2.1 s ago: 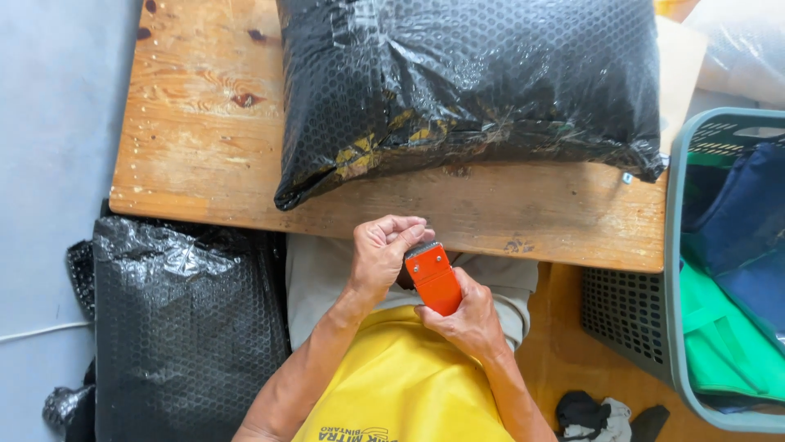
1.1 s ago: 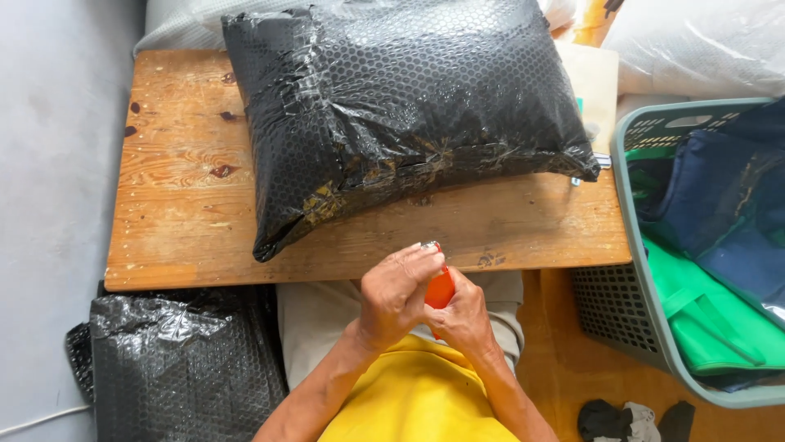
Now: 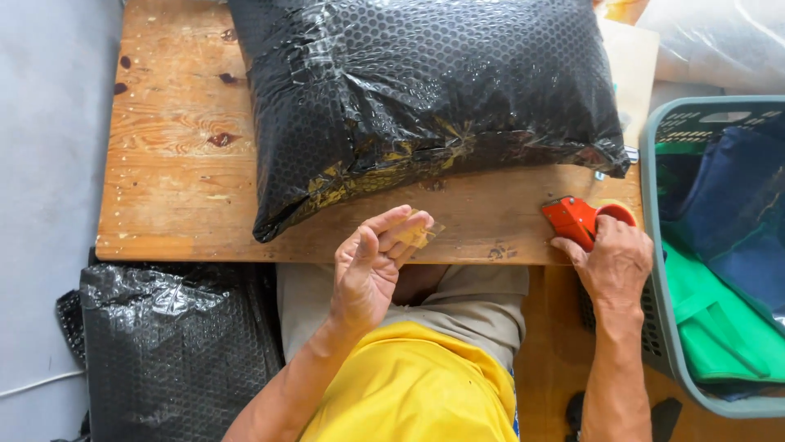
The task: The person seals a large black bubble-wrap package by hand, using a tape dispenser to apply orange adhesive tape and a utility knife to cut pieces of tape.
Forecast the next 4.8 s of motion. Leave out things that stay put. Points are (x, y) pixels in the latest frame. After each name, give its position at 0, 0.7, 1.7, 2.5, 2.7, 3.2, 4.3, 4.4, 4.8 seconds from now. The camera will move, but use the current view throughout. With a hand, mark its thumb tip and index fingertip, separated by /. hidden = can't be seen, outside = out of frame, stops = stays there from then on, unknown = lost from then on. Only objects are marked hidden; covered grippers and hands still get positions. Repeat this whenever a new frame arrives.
orange tape dispenser: (591, 225) (581, 237) stops
short piece of clear amber tape: (420, 233) (372, 251) (385, 269) (293, 234) (289, 226) (284, 218) (286, 210) (284, 209) (279, 219)
left hand: (364, 231)/(404, 208) (329, 267)/(358, 232) (289, 274)/(213, 246) (270, 224)/(260, 223) (258, 224)/(262, 223) (251, 225)/(257, 221) (272, 225)/(269, 223) (271, 224)/(268, 223) (266, 233)/(253, 209)
right hand: (557, 245)/(600, 226) (393, 255)/(393, 254) (390, 284)/(392, 284) (286, 235)/(295, 225) (280, 228)/(292, 217) (283, 225)/(280, 208) (286, 224)/(246, 154) (284, 219)/(255, 154) (272, 219)/(282, 211)

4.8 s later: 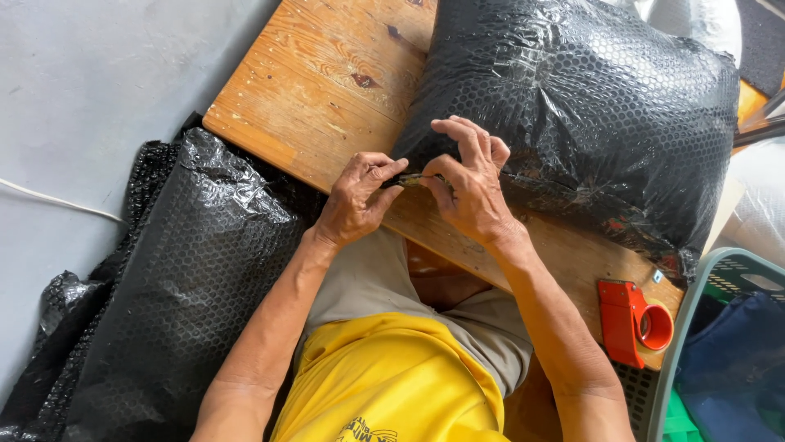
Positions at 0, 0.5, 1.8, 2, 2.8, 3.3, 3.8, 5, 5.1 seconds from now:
left hand: (403, 186)/(407, 161) (412, 197)/(410, 171) (405, 169)/(386, 177) (402, 165)/(387, 168) (399, 149)/(387, 164) (408, 153)/(387, 165) (397, 148)/(385, 161) (375, 175)/(380, 154) (360, 169)/(366, 154)
right hand: (416, 177)/(430, 174) (417, 176)/(430, 177) (415, 163)/(439, 151) (400, 161)/(444, 128) (400, 162)/(449, 117) (406, 162)/(445, 117) (394, 189)/(444, 113) (574, 256)/(627, 242) (617, 285)/(668, 288)

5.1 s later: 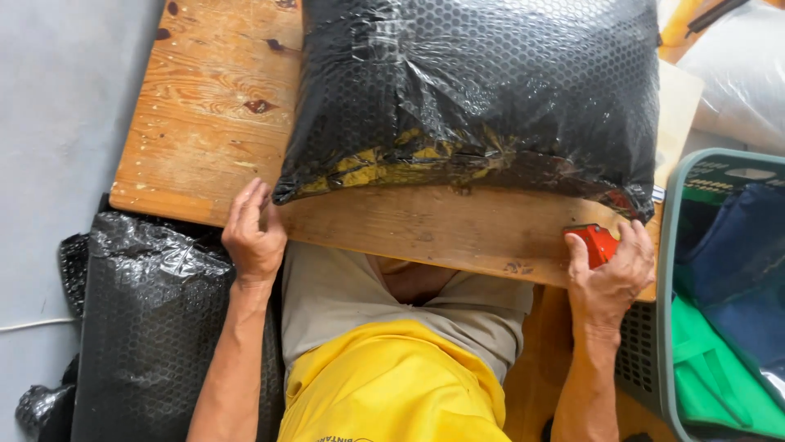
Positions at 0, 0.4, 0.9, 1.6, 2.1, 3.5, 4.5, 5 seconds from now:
orange tape dispenser: (599, 249) (608, 253) (478, 305) (456, 315) (451, 314) (462, 310) (604, 249) (606, 254)
short piece of clear amber tape: hidden hidden hidden hidden hidden (462, 276) (479, 251) (466, 260)
left hand: (267, 200)/(265, 184) (331, 211)/(316, 186) (430, 244)/(461, 243) (429, 266)/(440, 263) (416, 250)/(434, 262) (468, 312)/(473, 305) (443, 246)/(476, 227) (424, 256)/(463, 234)
right hand: (571, 235)/(622, 224) (576, 259)/(612, 258) (471, 318)/(477, 303) (451, 322)/(453, 311) (446, 319)/(449, 312) (442, 334)/(454, 321) (569, 259)/(611, 257) (475, 254)/(474, 240)

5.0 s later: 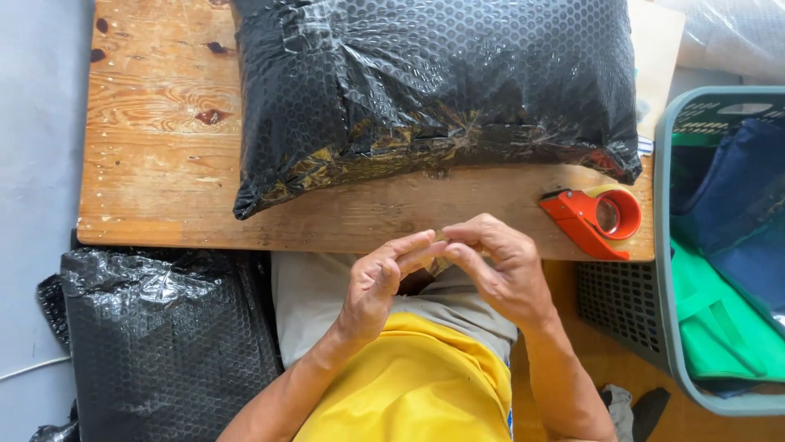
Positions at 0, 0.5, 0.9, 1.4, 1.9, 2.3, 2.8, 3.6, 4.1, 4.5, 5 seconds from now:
short piece of clear amber tape: (438, 255) (380, 277) (385, 181) (314, 132) (332, 121) (333, 114) (337, 114) (329, 113) stops
left hand: (387, 261)/(431, 229) (346, 301)/(395, 256) (335, 181)/(319, 147) (314, 125)/(294, 82) (334, 105)/(302, 75) (333, 101)/(300, 68) (340, 100)/(303, 63) (349, 115)/(255, 51) (321, 141)/(279, 101) (324, 145)/(279, 99) (342, 77)/(280, 79)
right hand: (444, 249)/(441, 235) (395, 286)/(396, 278) (421, 214)/(413, 194) (359, 144)/(339, 125) (340, 93)/(348, 95) (350, 67)/(358, 35) (350, 76)/(357, 44) (334, 78)/(380, 11) (305, 77)/outside (306, 111)/(351, 6) (336, 68)/(379, 2)

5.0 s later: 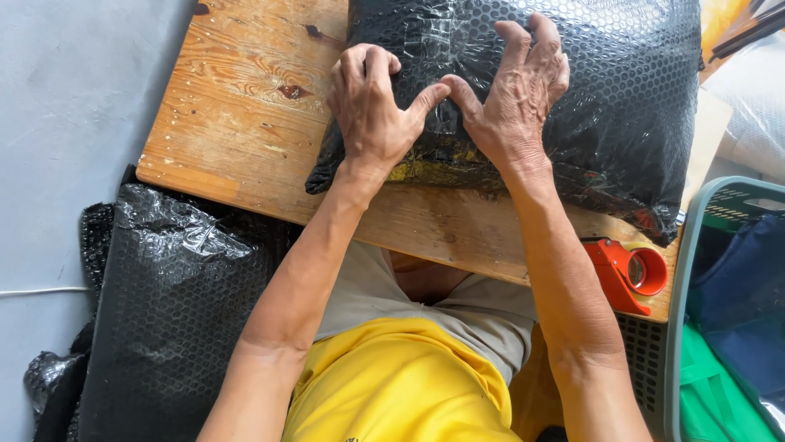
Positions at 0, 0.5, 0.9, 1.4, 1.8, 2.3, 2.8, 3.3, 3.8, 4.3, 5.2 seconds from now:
large black bubble-wrap package: (518, 81) (518, 81) (518, 81) (518, 81) (518, 81) (518, 81) (518, 81) (528, 82) (518, 92) (517, 96) (494, 116)
orange tape dispenser: (624, 273) (624, 273) (624, 273) (624, 273) (624, 273) (624, 273) (624, 273) (624, 273) (648, 286) (685, 288) (685, 288)
left hand: (450, 86)/(392, 73) (435, 87)/(394, 76) (425, 88)/(396, 74) (408, 82)/(393, 74) (407, 75)/(391, 75) (414, 81)/(391, 71) (420, 89)/(389, 38) (425, 88)/(386, 38) (418, 79)/(384, 32) (416, 81)/(346, 26) (459, 117)/(452, 43)
right hand: (444, 76)/(499, 29) (423, 144)/(486, 49) (455, 80)/(483, 52) (435, 76)/(481, 48) (406, 139)/(477, 50) (422, 131)/(450, 58) (604, 94)/(642, 44) (670, 228)/(681, 218) (634, 279)/(649, 299) (735, 202)/(717, 205) (505, 74)/(520, 26)

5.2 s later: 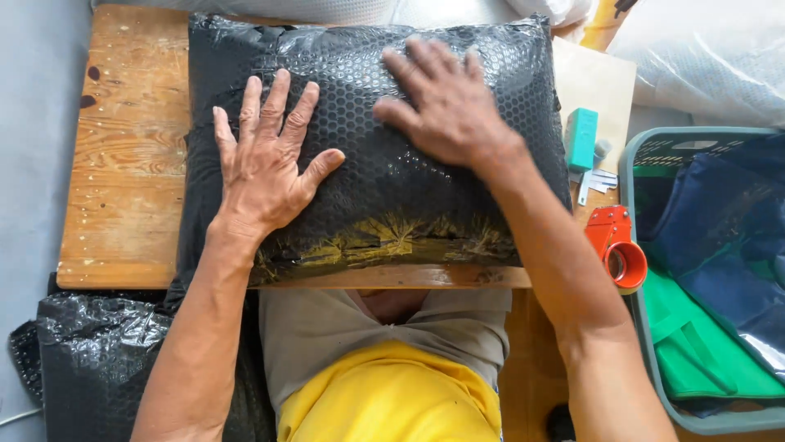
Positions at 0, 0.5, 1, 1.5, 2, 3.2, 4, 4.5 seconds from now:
large black bubble-wrap package: (374, 153) (374, 153) (374, 153) (368, 158) (376, 28) (354, 188) stops
left hand: (340, 158)/(315, 86) (329, 84)/(276, 26) (345, 53)/(302, 66) (190, 67)/(196, 96) (43, 48)/outside (281, 252)/(244, 176) (243, 142)/(190, 88) (314, 85)/(284, 58)
right hand: (377, 102)/(386, 47) (450, 46)/(469, 19) (449, 46)/(468, 22) (544, 65)/(538, 107) (746, 73)/outside (442, 241)/(478, 177) (446, 123)/(477, 84) (358, 96)/(382, 59)

